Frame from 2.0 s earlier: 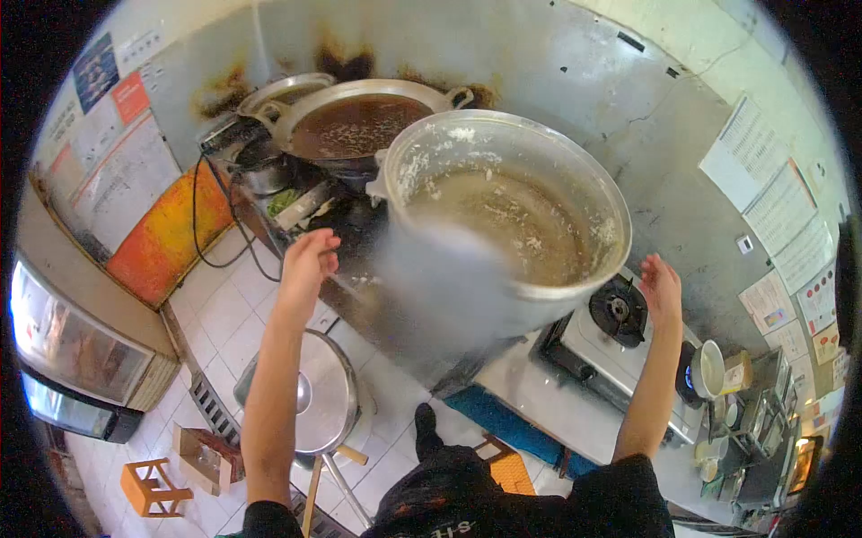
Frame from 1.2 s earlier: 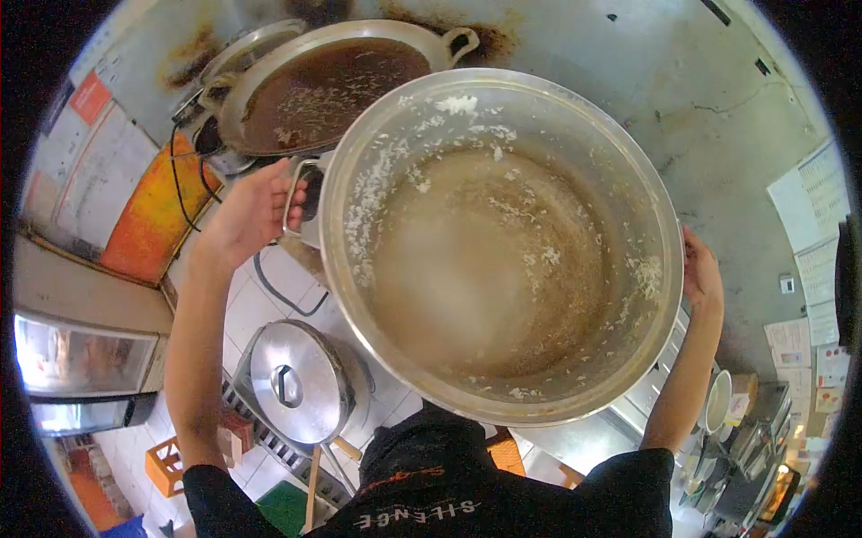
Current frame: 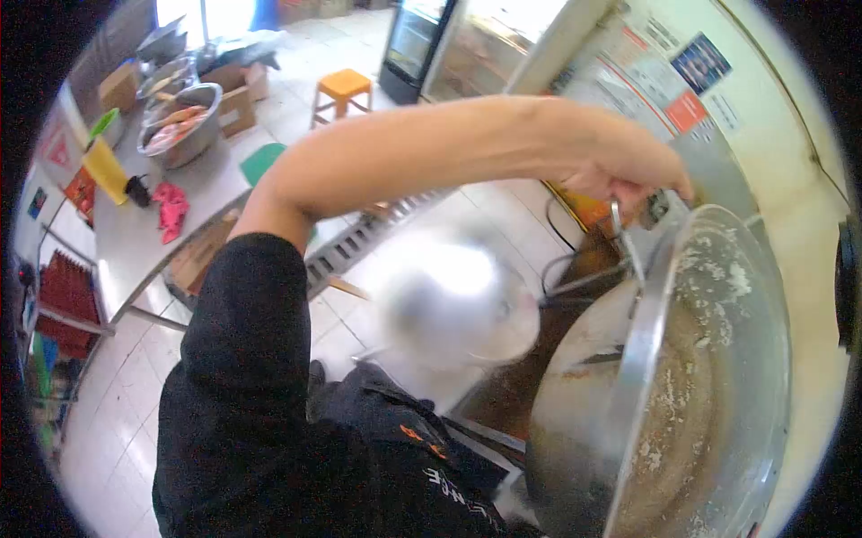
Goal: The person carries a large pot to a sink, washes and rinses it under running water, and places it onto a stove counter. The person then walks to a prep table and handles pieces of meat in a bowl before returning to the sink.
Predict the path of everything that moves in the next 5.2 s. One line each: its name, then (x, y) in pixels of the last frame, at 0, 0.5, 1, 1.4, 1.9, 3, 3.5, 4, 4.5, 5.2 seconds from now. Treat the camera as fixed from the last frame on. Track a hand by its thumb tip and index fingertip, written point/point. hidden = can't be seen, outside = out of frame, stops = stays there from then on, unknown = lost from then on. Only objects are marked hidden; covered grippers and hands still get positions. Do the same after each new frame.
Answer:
large aluminium pot: (667, 390) (380, 200) (370, 105) (360, 88) (360, 62) (289, 10) outside outside outside outside
left hand: (701, 193)/(673, 201) (274, 38)/(263, 52) (314, 47)/(306, 58) (322, 56)/(320, 67) (326, 44)/(318, 56) (253, 17)/(251, 21) (260, 5)/(261, 8) outside outside outside
right hand: (719, 503)/(708, 497) (712, 330)/(691, 325) (541, 128)/(531, 138) (468, 73)/(464, 83) (420, 29)/(417, 36) outside outside outside outside outside

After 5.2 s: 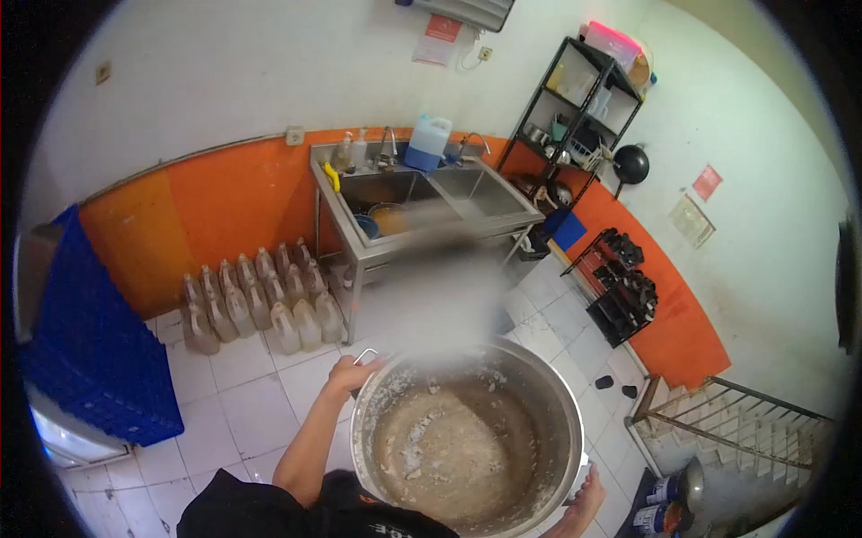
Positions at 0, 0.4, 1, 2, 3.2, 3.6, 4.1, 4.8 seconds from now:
large aluminium pot: (466, 437) (517, 301) (559, 212) (507, 172) (481, 162) (482, 168) (486, 180) (484, 175)
left hand: (379, 359)/(362, 370) (461, 241)/(450, 253) (521, 176)/(514, 186) (469, 162)/(471, 168) (474, 149)/(467, 156) (457, 159)/(459, 164) (492, 145)/(493, 150) (506, 154)/(500, 157)
right hand: (593, 466)/(586, 476) (613, 303)/(608, 313) (626, 203)/(624, 210) (549, 133)/(545, 136) (507, 140)/(506, 143) (509, 149)/(507, 151) (510, 157)/(510, 158) (509, 156)/(510, 158)

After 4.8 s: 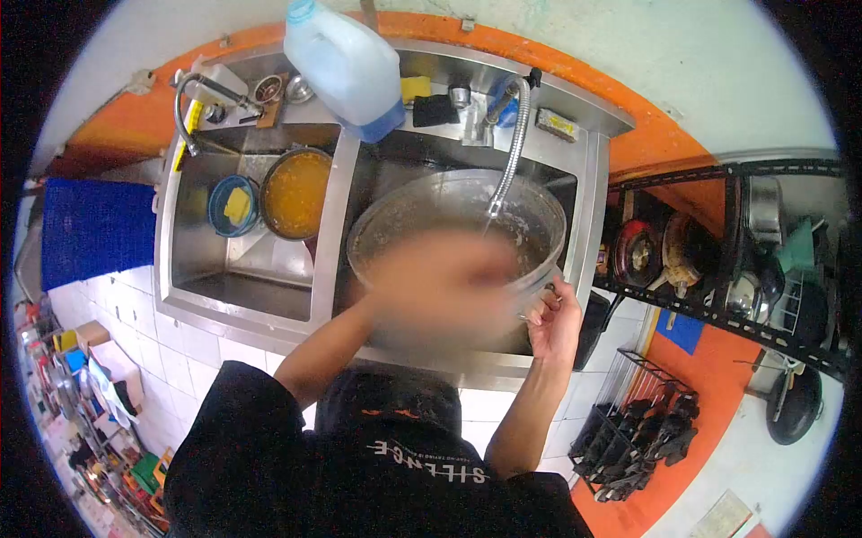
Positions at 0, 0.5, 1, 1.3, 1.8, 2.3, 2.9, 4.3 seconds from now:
flexible metal faucet: (520, 134) (520, 134) (491, 105) (495, 108) (488, 110) (542, 104) (562, 98) (544, 103)
left hand: (496, 304)/(497, 271) (475, 304)/(474, 299) (375, 288)/(378, 283) (385, 232)/(400, 210) (381, 284)/(368, 285) (492, 305)/(502, 305) (554, 205)/(527, 203) (444, 321)/(454, 318)
right hand: (560, 279)/(558, 287) (528, 200)/(554, 185) (445, 115)/(443, 144) (453, 114)/(444, 146) (448, 115)/(443, 145) (523, 148)/(528, 175) (538, 135)/(541, 161) (508, 141)/(511, 165)

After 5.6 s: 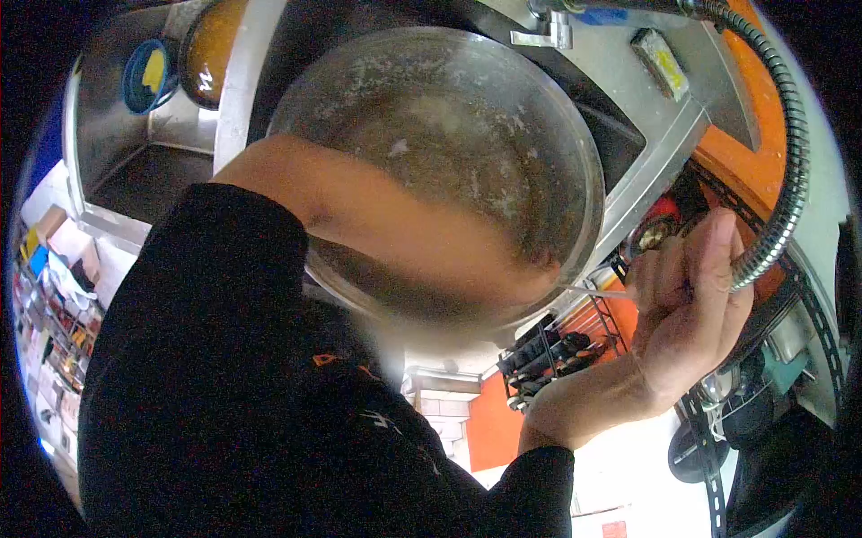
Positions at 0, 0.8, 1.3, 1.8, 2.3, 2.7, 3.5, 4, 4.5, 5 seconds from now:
large aluminium pot: (438, 178) (438, 178) (438, 178) (438, 178) (438, 178) (438, 178) (438, 178) (423, 172) (412, 169) (412, 169)
flexible metal faucet: (793, 141) hidden hidden (757, 45) hidden hidden (746, 127) (770, 97) stops
silver and yellow scouring sponge: (660, 63) (660, 63) (660, 63) (660, 63) (660, 63) (660, 63) (660, 63) (683, 89) (490, 124) (575, 163)
left hand: (525, 296)/(518, 291) (461, 317)/(446, 314) (341, 279)/(323, 269) (327, 125)/(349, 96) (330, 152)/(345, 134) (435, 102)/(440, 88) (449, 212)/(457, 203) (260, 200)/(230, 169) (239, 191)/(222, 169) (249, 189)/(238, 163)
right hand: (730, 213)/(696, 264) (674, 204)/(611, 290) (593, 136)/(518, 255) outside/(382, 102) (573, 41)/(471, 181) (629, 131)/(553, 195) (606, 171)/(564, 152) (656, 89)/(693, 78) (489, 146)/(499, 108) (571, 179)/(574, 167)

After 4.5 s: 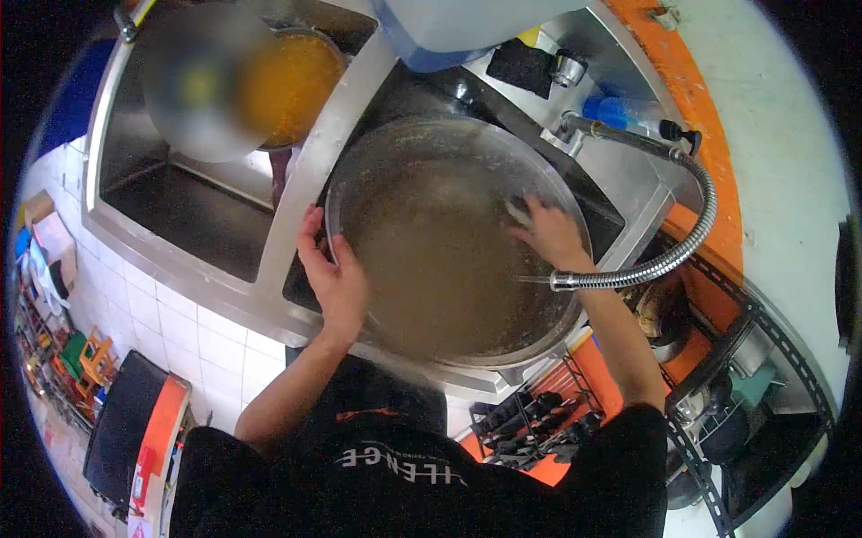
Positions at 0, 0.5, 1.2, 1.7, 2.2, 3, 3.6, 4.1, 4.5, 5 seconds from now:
silver and yellow scouring sponge: (520, 213) (572, 241) (536, 206) (435, 315) (426, 316) (437, 249) (444, 206) (385, 186) (410, 156) (401, 145)
left hand: (334, 238)/(316, 214) (346, 239)/(335, 213) (361, 246)/(349, 227) (350, 243)/(342, 220) (345, 250)/(339, 227) (355, 247)/(347, 223) stops
right hand: (519, 229)/(527, 200) (568, 254)/(570, 245) (545, 225)/(531, 215) (403, 313)/(387, 292) (409, 319)/(398, 310) (383, 300)/(378, 280) (437, 214)/(440, 210) (372, 196)/(384, 187) (413, 149)/(421, 150) (392, 143)/(404, 139)

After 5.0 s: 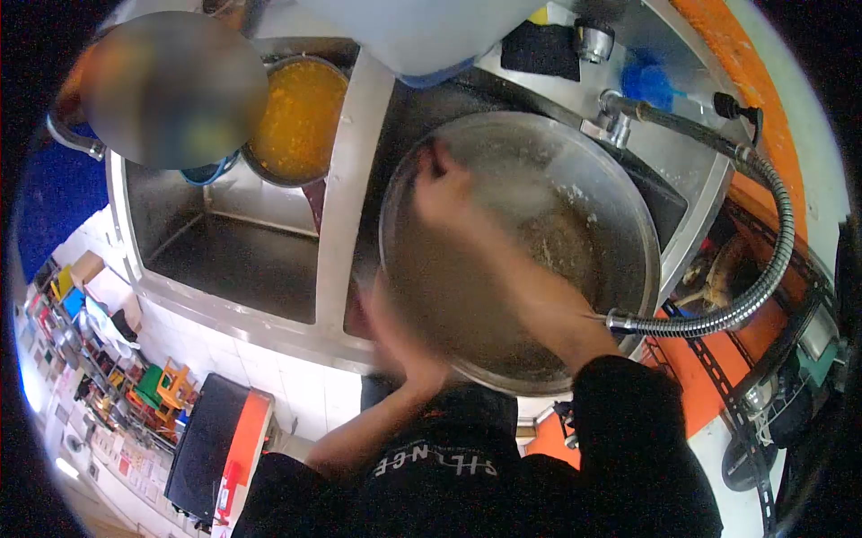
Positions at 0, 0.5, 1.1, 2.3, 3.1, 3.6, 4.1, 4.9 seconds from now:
large aluminium pot: (519, 253) (528, 256) (526, 259) (533, 276) stops
flexible metal faucet: (784, 245) (784, 245) (784, 245) (736, 201) (737, 197) (749, 237) (773, 256) (753, 272)
silver and yellow scouring sponge: (431, 161) (401, 184) hidden (411, 235) (610, 202) (632, 253) (629, 270) (624, 298)
left hand: (399, 295)/(389, 271) (394, 300)/(388, 274) (374, 320)/(396, 278) (608, 264)/(638, 232) (624, 240)/(655, 216) (683, 287)/(695, 264) (733, 321)/(742, 302) (705, 354)/(713, 327)
right hand: (421, 162)/(433, 153) (420, 164)/(429, 153) (458, 355)/(439, 333) (405, 261)/(399, 227) (610, 216)/(610, 195) (628, 267)/(624, 251) (627, 291)/(619, 279) (623, 308)/(616, 301)

